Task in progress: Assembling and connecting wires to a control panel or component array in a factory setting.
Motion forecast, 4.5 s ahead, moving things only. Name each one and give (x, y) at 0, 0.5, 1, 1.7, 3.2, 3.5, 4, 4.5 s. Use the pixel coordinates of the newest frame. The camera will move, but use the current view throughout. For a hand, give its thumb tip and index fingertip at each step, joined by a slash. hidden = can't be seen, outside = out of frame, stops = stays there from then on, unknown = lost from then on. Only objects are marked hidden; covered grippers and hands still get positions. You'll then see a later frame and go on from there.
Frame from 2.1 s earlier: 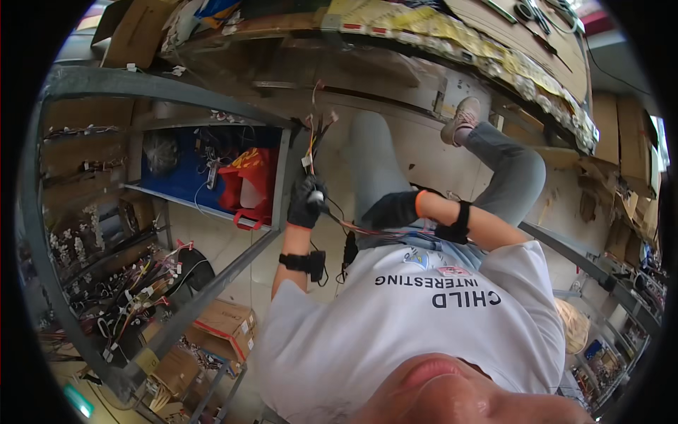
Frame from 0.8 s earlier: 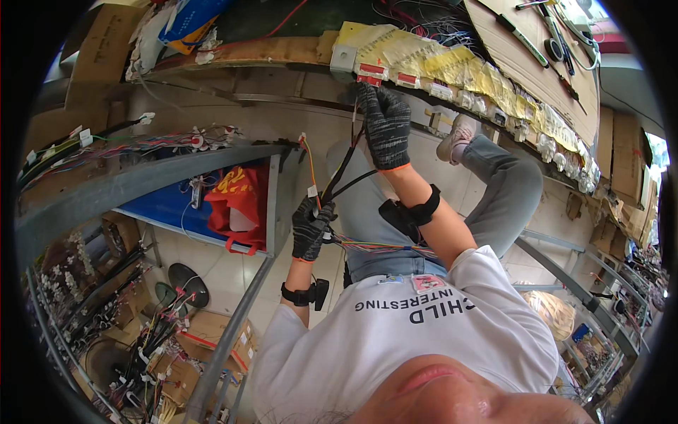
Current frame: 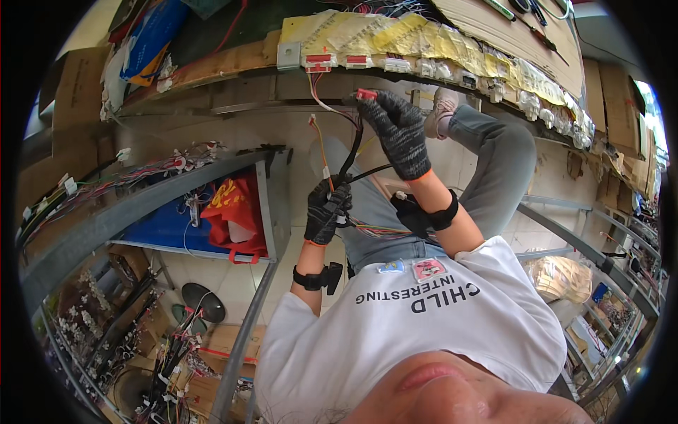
multicolored wire harness with connectors: (347, 217) (346, 209) (347, 212) (358, 209) (402, 185) (408, 188) (416, 191) (417, 172)
left hand: (345, 189)/(347, 180) (346, 177)/(349, 169) (343, 176)/(349, 170) (350, 172)/(357, 164) (305, 168)/(314, 163) (310, 179)/(320, 176) (366, 172)/(372, 173) (440, 200)/(447, 189)
right hand: (362, 111)/(358, 100) (358, 82)/(350, 82) (390, 97)/(376, 90) (398, 84)/(389, 83) (424, 93)/(404, 96) (423, 91)/(403, 95) (429, 96)/(413, 94) (464, 94)/(449, 94)

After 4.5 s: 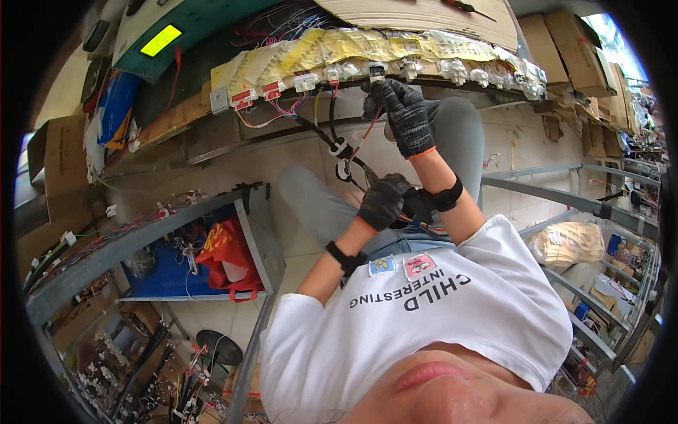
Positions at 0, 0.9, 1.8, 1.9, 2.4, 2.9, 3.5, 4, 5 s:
multicolored wire harness with connectors: (366, 175) (386, 150) (383, 131) (386, 137) (413, 140) (482, 210) (451, 194) (430, 179) (464, 180)
left hand: (404, 196)/(409, 184) (404, 157)/(402, 146) (396, 145)/(394, 139) (401, 173)/(400, 165) (457, 192)/(462, 180) (489, 228)/(502, 220) (483, 223)/(478, 224) (442, 205)/(438, 210) (479, 200)/(468, 188)
right hand: (380, 85)/(366, 90) (404, 108)/(399, 95) (408, 103)/(398, 97) (413, 99)/(402, 92) (429, 109)/(419, 95) (532, 231)/(516, 217) (474, 241)/(485, 230) (420, 315)/(423, 310) (480, 185)/(468, 176)

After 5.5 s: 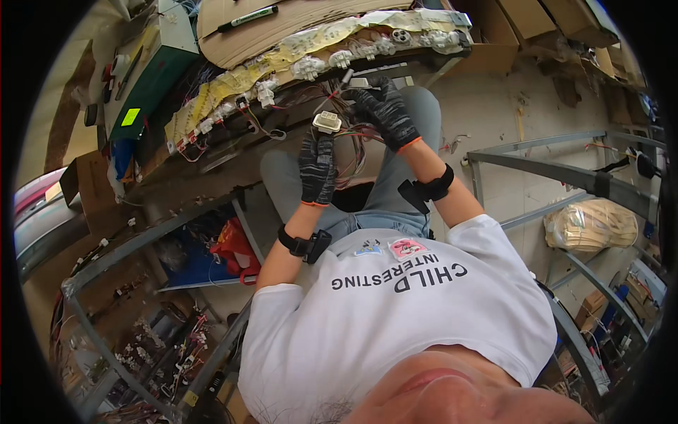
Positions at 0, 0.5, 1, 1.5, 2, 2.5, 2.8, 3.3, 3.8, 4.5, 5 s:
multicolored wire harness with connectors: (350, 132) (349, 141) (344, 137) (337, 145) (333, 148) (322, 131) (338, 146) (341, 143) (325, 118) (340, 108) (399, 145)
left hand: (330, 141)/(327, 132) (331, 147)/(327, 138) (328, 124)/(333, 128) (298, 125)/(315, 120) (319, 138)/(327, 136) (298, 137)/(297, 129) (359, 156)/(336, 126) (394, 155)/(390, 146) (377, 127)/(375, 108) (362, 114)/(368, 107) (452, 129)/(448, 104)
right hand: (357, 94)/(361, 85) (354, 92)/(360, 81) (347, 75)/(357, 72) (331, 98)/(333, 92) (328, 88)/(328, 86) (416, 131)/(390, 128) (386, 157)/(378, 144) (424, 125)/(432, 116) (377, 90)/(387, 82) (398, 124)/(401, 116) (421, 144)/(418, 129)

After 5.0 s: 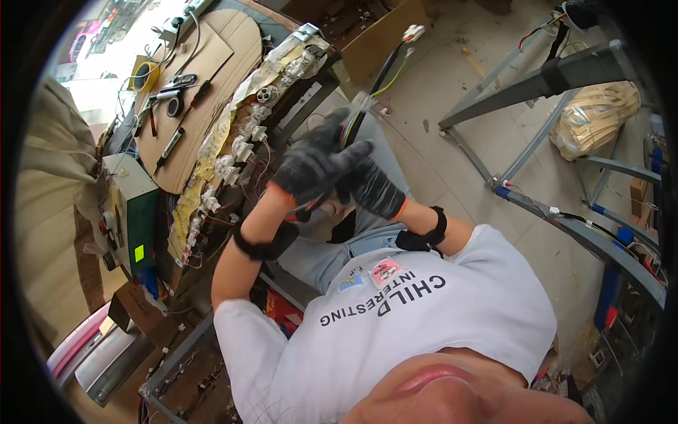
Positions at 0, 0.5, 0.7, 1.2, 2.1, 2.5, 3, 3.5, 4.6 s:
multicolored wire harness with connectors: (318, 185) (348, 202) (360, 194) (318, 198) (292, 183) (293, 182) (291, 185) (288, 178) (283, 183)
left hand: (349, 144)/(336, 122) (401, 141)/(407, 130) (410, 125)/(415, 124) (390, 140)/(390, 138) (324, 159)/(337, 146) (328, 157)/(340, 147) (331, 154)/(333, 144) (321, 151)/(319, 138) (329, 134)/(321, 124)
right hand: (342, 169)/(333, 157) (375, 208)/(372, 204) (378, 250)/(363, 253) (396, 96)/(385, 97) (337, 66)/(339, 57) (335, 65)/(341, 57) (327, 89)/(320, 84) (324, 78)/(321, 85) (308, 94)/(305, 94)

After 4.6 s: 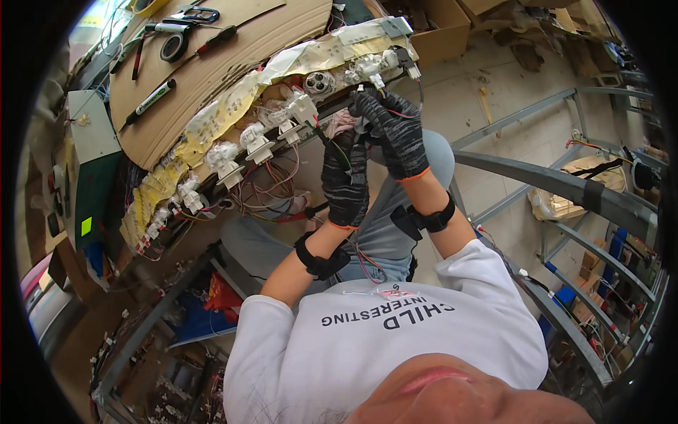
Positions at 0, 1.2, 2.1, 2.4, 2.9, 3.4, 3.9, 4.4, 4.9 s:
multicolored wire harness with connectors: (291, 196) (284, 196) (285, 192) (293, 191) (299, 191) (314, 157) (292, 164) (286, 159) (307, 141)
left hand: (359, 152)/(353, 137) (320, 192)/(320, 175) (346, 167)/(347, 152) (365, 164)/(365, 143) (366, 169)/(368, 151) (243, 242)/(248, 236) (206, 221)/(199, 217) (185, 214)/(183, 214) (187, 240)/(188, 241)
right hand: (364, 101)/(357, 98) (417, 132)/(428, 120) (328, 134)/(330, 105) (353, 87)/(353, 69) (354, 93)/(345, 60) (359, 73)/(345, 45) (366, 66)/(360, 37) (367, 65)/(357, 35) (385, 65)/(367, 34)

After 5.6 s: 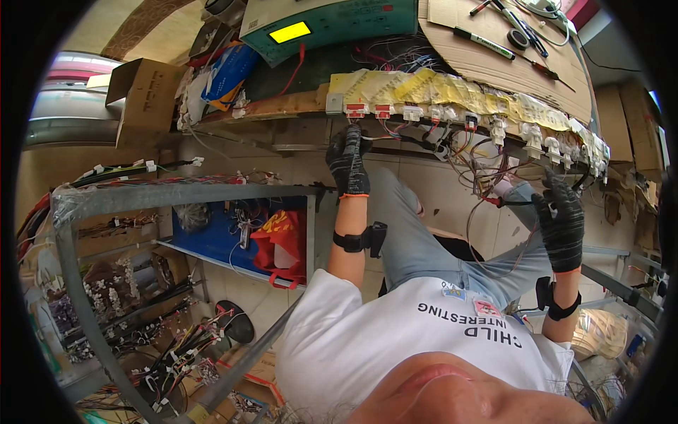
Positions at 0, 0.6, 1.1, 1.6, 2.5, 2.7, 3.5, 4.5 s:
multicolored wire harness with connectors: (471, 164) (483, 169) (483, 169) (483, 169) (499, 171) (470, 168) (446, 191) (483, 258)
white marker pen with black cap: (484, 43) (484, 43) (480, 57) (501, 117) (469, 30) stops
left hand: (351, 130)/(356, 130) (356, 112)/(347, 106) (470, 59)/(467, 50) (447, 195)/(447, 186) (467, 120)/(438, 69) (376, 163)/(375, 144) (345, 267)/(345, 264) (420, 303)/(416, 293)
right hand: (543, 198)/(550, 174) (509, 208)/(508, 197) (510, 204)/(493, 208) (482, 113)/(492, 119) (468, 153)/(463, 152) (450, 188)/(452, 188) (578, 143)/(589, 135) (533, 252)/(532, 242)

